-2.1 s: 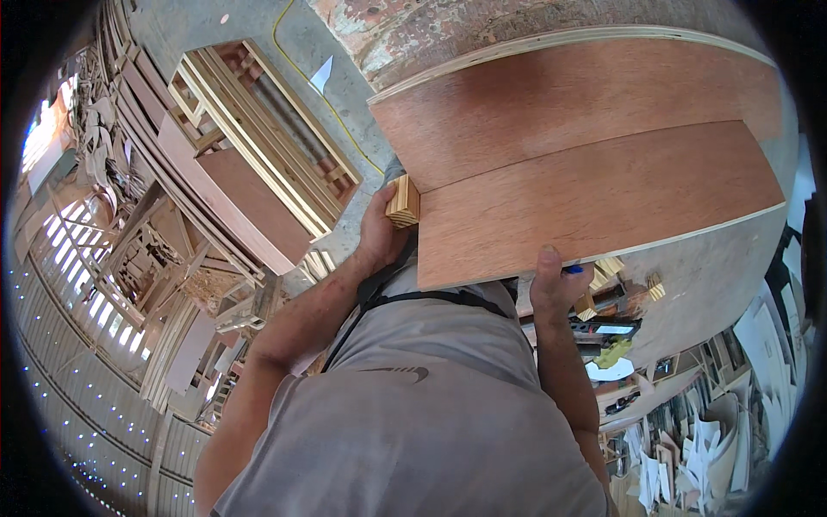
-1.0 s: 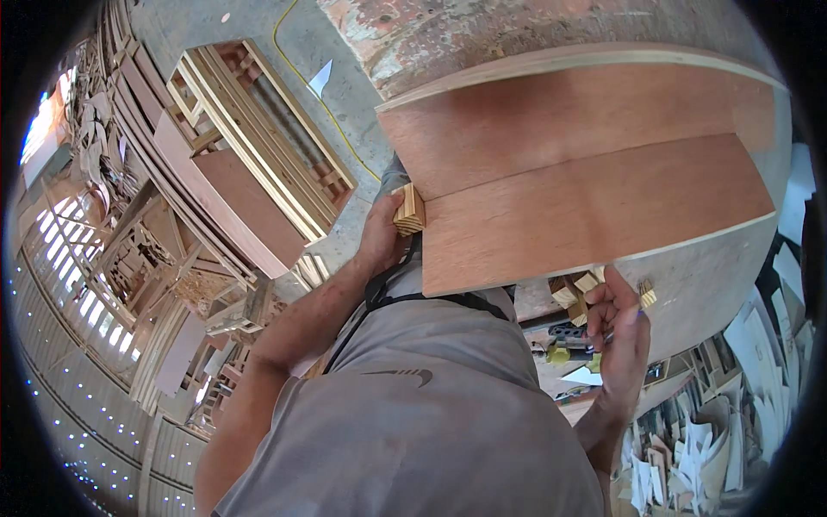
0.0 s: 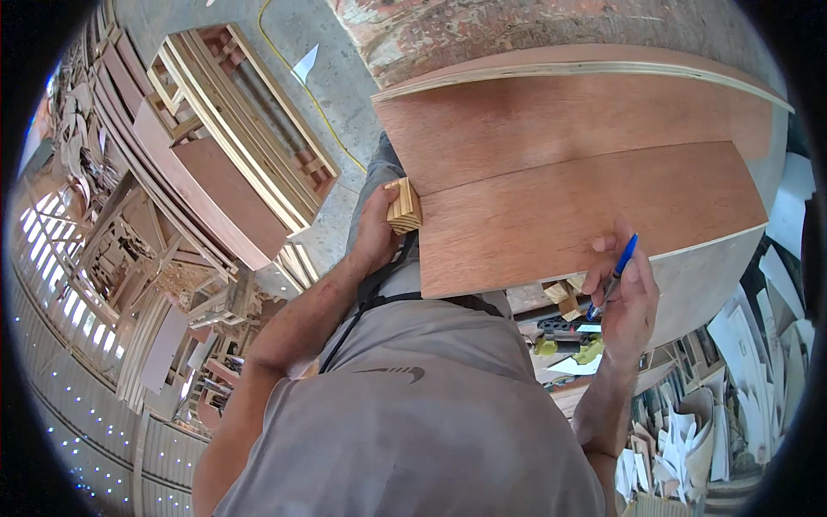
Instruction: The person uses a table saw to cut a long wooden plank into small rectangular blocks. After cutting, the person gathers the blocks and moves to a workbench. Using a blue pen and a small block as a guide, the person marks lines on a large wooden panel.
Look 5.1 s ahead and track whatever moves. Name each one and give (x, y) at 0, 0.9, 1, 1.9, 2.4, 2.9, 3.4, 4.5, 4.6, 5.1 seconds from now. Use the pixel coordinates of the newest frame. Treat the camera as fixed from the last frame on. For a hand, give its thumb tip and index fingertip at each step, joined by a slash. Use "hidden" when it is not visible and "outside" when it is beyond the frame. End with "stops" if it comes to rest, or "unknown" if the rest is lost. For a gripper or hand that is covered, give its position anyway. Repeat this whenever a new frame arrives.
blue and silver pen: (614, 274) (488, 163) (466, 145) (447, 163) (438, 165) (441, 140) (438, 161) (440, 154) (439, 155) (447, 153)
right hand: (627, 257)/(618, 223) (452, 182)/(448, 178) (432, 171)/(436, 170) (434, 184)/(441, 184) (426, 185)/(439, 187) (422, 157)/(426, 162) (425, 180)/(441, 179) (429, 170)/(448, 180) (429, 170)/(448, 180) (430, 168)/(436, 175)

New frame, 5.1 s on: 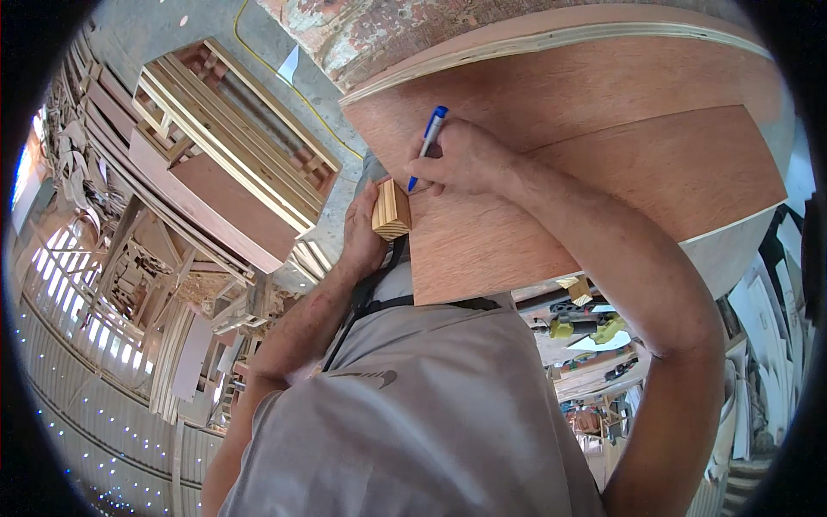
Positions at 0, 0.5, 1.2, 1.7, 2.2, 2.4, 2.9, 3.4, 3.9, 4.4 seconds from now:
blue and silver pen: (426, 147) (456, 174) (447, 191) (443, 189) (436, 192) (435, 191) (432, 177) (423, 173) (423, 175) (425, 180)
right hand: (409, 166)/(419, 171) (456, 172)/(450, 177) (468, 189)/(459, 182) (457, 187)/(460, 189) (452, 188)/(459, 190) (450, 187)/(457, 189) (449, 169)/(452, 170) (442, 163)/(443, 158) (436, 162)/(440, 162) (442, 167)/(446, 169)

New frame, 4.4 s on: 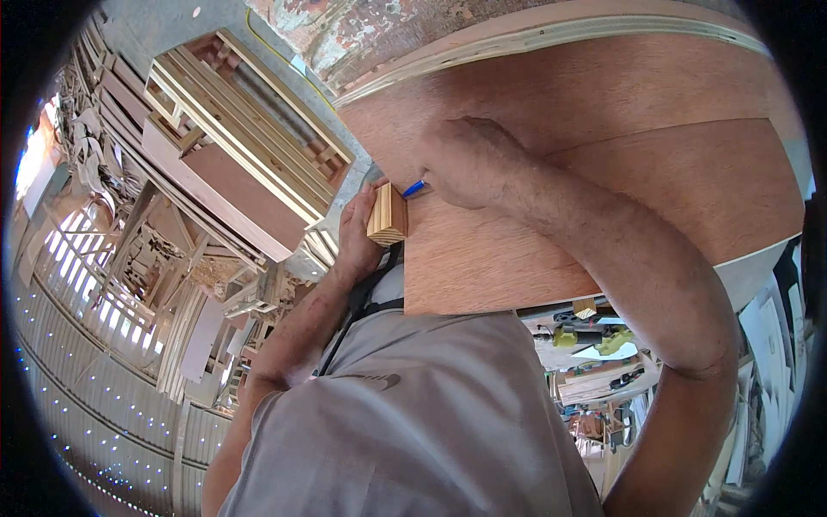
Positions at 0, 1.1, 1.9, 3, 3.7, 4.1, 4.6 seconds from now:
small wooden block: (386, 216) (386, 216) (386, 217) (387, 213) (349, 329) (336, 372) (311, 352)
blue and silver pen: (423, 184) (424, 192) (408, 148) (447, 136) (603, 331) (594, 328) (599, 306)
left hand: (363, 186)/(390, 181) (363, 185)/(392, 180) (363, 185)/(390, 180) (365, 187)/(395, 179) (308, 314)/(373, 271) (292, 366)/(351, 353) (256, 344)/(305, 327)
right hand: (440, 170)/(445, 172) (449, 176)/(445, 179) (424, 145)/(434, 149) (467, 129)/(472, 124) (597, 349)/(583, 339) (586, 345)/(577, 331) (584, 302)/(598, 279)

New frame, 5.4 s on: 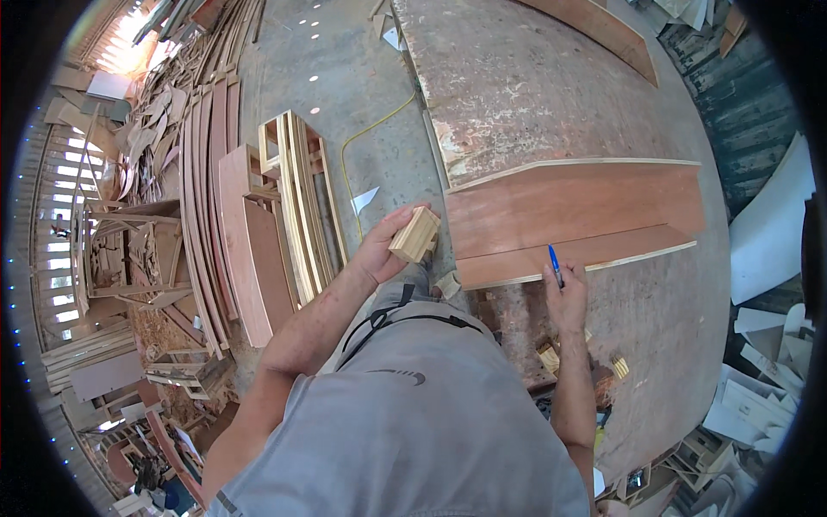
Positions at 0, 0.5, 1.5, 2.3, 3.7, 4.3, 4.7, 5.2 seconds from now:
small wooden block: (415, 235) (388, 246) (400, 272) stops
blue and silver pen: (556, 268) (531, 270) (484, 232) (483, 231) (478, 237) (480, 237) (478, 238) (473, 245)
left hand: (408, 210)/(428, 205) (384, 232)/(395, 228) (400, 255)/(411, 261) (397, 259)/(407, 264) stops
right hand: (547, 270)/(552, 270) (521, 270)/(526, 268) (496, 235)/(491, 235) (494, 234)/(491, 234) (489, 243)/(493, 244) (491, 243)/(495, 245) (489, 244)/(493, 246) (486, 250)/(479, 244)

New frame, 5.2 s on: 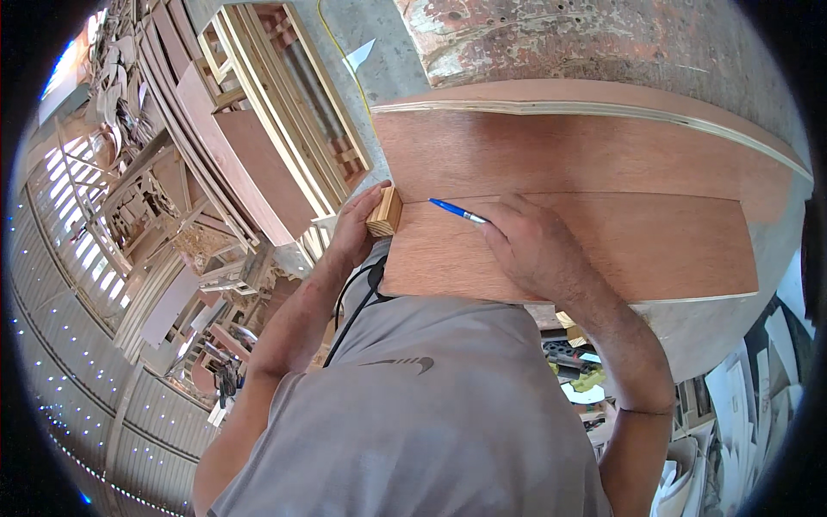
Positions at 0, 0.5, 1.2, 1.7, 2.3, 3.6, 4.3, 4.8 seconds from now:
blue and silver pen: (469, 216) (429, 172) (432, 167) (432, 167) (430, 167) (430, 172) (431, 186) (422, 196)
right hand: (489, 228)/(480, 211) (444, 176)/(443, 169) (446, 172)/(449, 167) (446, 171)/(448, 165) (446, 171)/(449, 165) (448, 177)/(447, 171) (448, 187)/(450, 180) (435, 195)/(441, 190)

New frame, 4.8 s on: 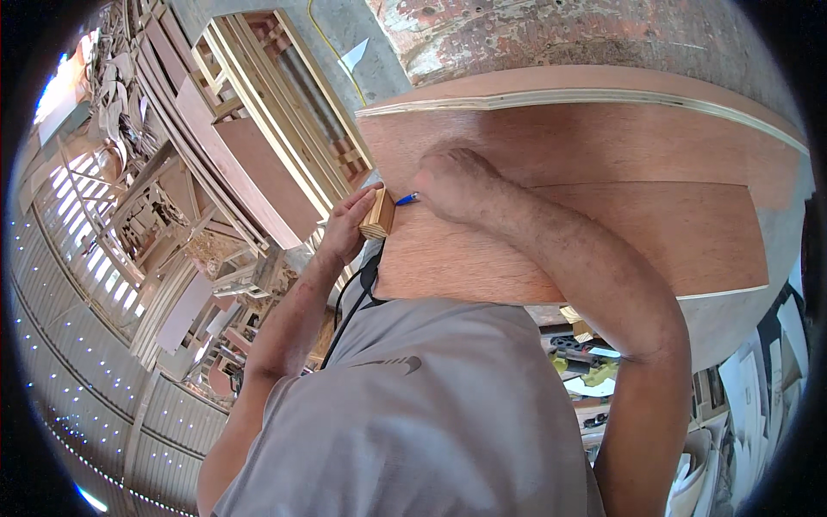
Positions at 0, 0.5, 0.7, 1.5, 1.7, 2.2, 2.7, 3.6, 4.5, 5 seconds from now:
small wooden block: (377, 215) (377, 215) (376, 215) (376, 215) (377, 215) (377, 215) (376, 215) (377, 215) (376, 216) (350, 218)
blue and silver pen: (415, 196) (405, 199) (403, 198) (410, 199) (406, 200) (404, 195) (401, 174) (408, 199) (399, 182) (490, 170)
left hand: (371, 193)/(384, 187) (370, 193)/(384, 187) (371, 193)/(383, 187) (370, 194)/(383, 187) (370, 194)/(383, 186) (370, 193)/(383, 187) (369, 193)/(383, 186) (369, 193)/(384, 186) (368, 194)/(382, 188) (338, 200)/(359, 183)
right hand: (427, 195)/(433, 189) (418, 190)/(414, 188) (422, 188)/(418, 185) (422, 189)/(415, 179) (416, 187)/(409, 178) (421, 184)/(417, 178) (417, 175)/(418, 169) (414, 188)/(419, 182) (415, 175)/(417, 169) (509, 187)/(501, 164)

